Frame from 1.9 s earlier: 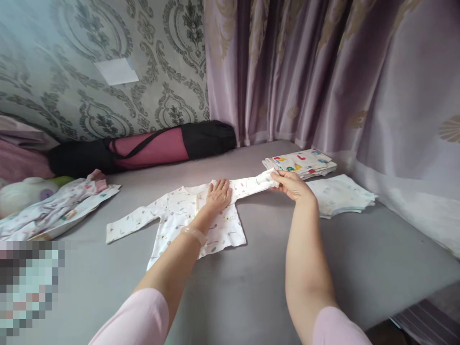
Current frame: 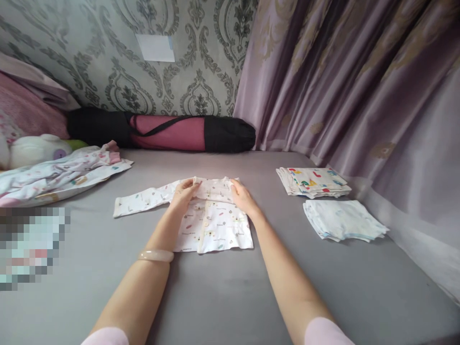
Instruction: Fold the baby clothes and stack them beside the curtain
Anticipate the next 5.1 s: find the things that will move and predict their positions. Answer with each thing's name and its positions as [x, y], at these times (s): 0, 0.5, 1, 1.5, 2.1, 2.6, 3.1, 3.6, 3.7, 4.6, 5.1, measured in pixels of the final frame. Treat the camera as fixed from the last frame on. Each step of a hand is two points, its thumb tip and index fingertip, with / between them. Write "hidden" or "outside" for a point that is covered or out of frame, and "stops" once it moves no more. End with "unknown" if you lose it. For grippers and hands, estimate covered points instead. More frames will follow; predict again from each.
white patterned baby shirt: [210, 215] [209, 215] [208, 214] [204, 215] [207, 213] [207, 213] [207, 214] [198, 218] [198, 218] [199, 215] [203, 213]
left hand: [203, 183]/[200, 182] [194, 188]/[196, 177] [193, 191]/[195, 190] [206, 195]/[207, 185] [206, 195]/[200, 186] [206, 195]/[200, 186] [206, 196]/[203, 189] [175, 204]/[176, 191] [169, 203]/[169, 191] [125, 199]/[124, 196] [128, 202]/[123, 203]
right hand: [233, 186]/[230, 179] [225, 195]/[229, 185] [228, 196]/[230, 185] [211, 198]/[210, 187] [224, 194]/[233, 184] [226, 206]/[227, 194] [238, 229]/[235, 213] [213, 265]/[209, 238] [212, 287]/[208, 252] [201, 204]/[203, 194] [178, 192]/[179, 184]

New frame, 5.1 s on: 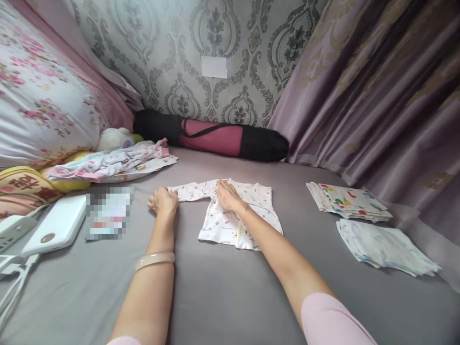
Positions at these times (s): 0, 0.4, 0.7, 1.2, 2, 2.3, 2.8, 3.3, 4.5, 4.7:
right hand: [218, 191]/[217, 183] [210, 189]/[214, 181] [207, 189]/[213, 181] [250, 181]/[232, 184] [251, 188]/[251, 180] [254, 194]/[254, 179] [240, 193]/[237, 182] [239, 195]/[244, 187] stops

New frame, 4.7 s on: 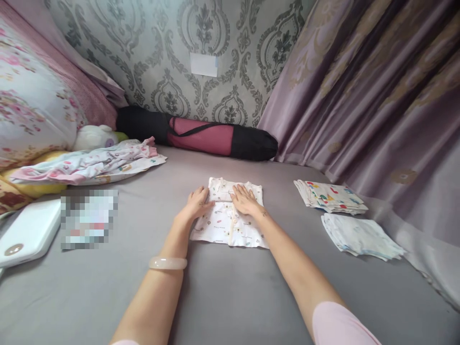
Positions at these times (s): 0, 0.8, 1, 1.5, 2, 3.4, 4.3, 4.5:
white patterned baby shirt: [232, 213] [233, 211] [233, 211] [232, 211] [232, 211] [239, 216] [242, 202] [241, 196]
left hand: [213, 202]/[211, 193] [214, 207]/[206, 193] [213, 209]/[205, 193] [212, 210]/[206, 197] [213, 208]/[206, 201] [210, 239]/[210, 223] [218, 197]/[218, 194] [220, 183]/[218, 183]
right hand: [231, 194]/[234, 187] [207, 188]/[209, 179] [206, 186]/[208, 179] [226, 182]/[232, 176] [241, 191]/[245, 183] [279, 246]/[268, 239] [271, 208]/[269, 207] [268, 193]/[266, 192]

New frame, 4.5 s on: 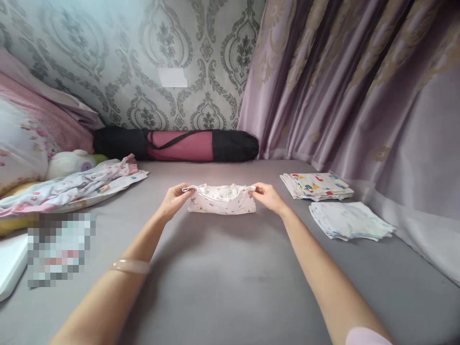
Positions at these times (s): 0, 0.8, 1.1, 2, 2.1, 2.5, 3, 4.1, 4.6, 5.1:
left hand: [196, 189]/[197, 190] [191, 187]/[192, 187] [197, 189]/[197, 187] [215, 198]/[212, 191] [215, 199]/[212, 190] [208, 199]/[207, 192] [200, 200]/[199, 193] [211, 197]/[207, 190] [207, 197]/[201, 191] [247, 214]/[249, 205]
right hand: [248, 192]/[248, 191] [248, 187]/[246, 191] [240, 191]/[236, 187] [223, 199]/[221, 190] unknown

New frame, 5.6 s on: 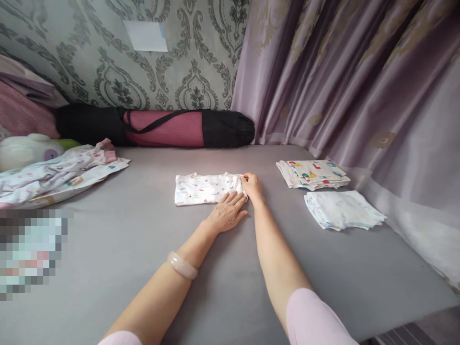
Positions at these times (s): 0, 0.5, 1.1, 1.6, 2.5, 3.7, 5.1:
left hand: [247, 212]/[247, 199] [208, 192]/[203, 184] [195, 190]/[196, 185] [175, 180]/[178, 174] [165, 179]/[171, 175] [200, 186]/[197, 176] [186, 177]/[184, 164]
right hand: [243, 178]/[242, 177] [224, 182]/[235, 174] [211, 186]/[212, 178] [200, 187]/[204, 177] [172, 189]/[179, 177] [216, 185]/[220, 175] [237, 178]/[235, 174]

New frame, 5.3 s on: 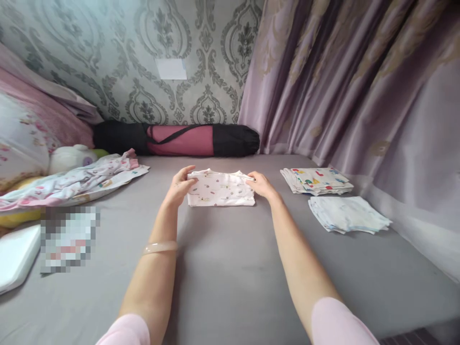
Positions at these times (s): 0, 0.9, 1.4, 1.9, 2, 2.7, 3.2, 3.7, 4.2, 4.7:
white patterned baby shirt: [221, 188] [220, 229] [219, 228] [219, 228] [220, 228] [219, 230] [215, 230] [217, 230] [221, 229] [224, 229]
left hand: [197, 179]/[196, 167] [174, 246]/[190, 246] [210, 228]/[214, 216] [214, 228]/[213, 212] [210, 230]/[209, 213] [196, 227]/[197, 214] [190, 230]/[193, 217] [180, 227]/[186, 221] [172, 224]/[178, 220] [187, 229]/[195, 217]
right hand: [248, 182]/[246, 177] [267, 238]/[249, 238] [223, 227]/[218, 213] [220, 229]/[217, 212] [225, 228]/[223, 212] [237, 223]/[237, 206] [227, 223]/[225, 208] [207, 226]/[205, 215] [186, 228]/[189, 212] [196, 227]/[199, 210]

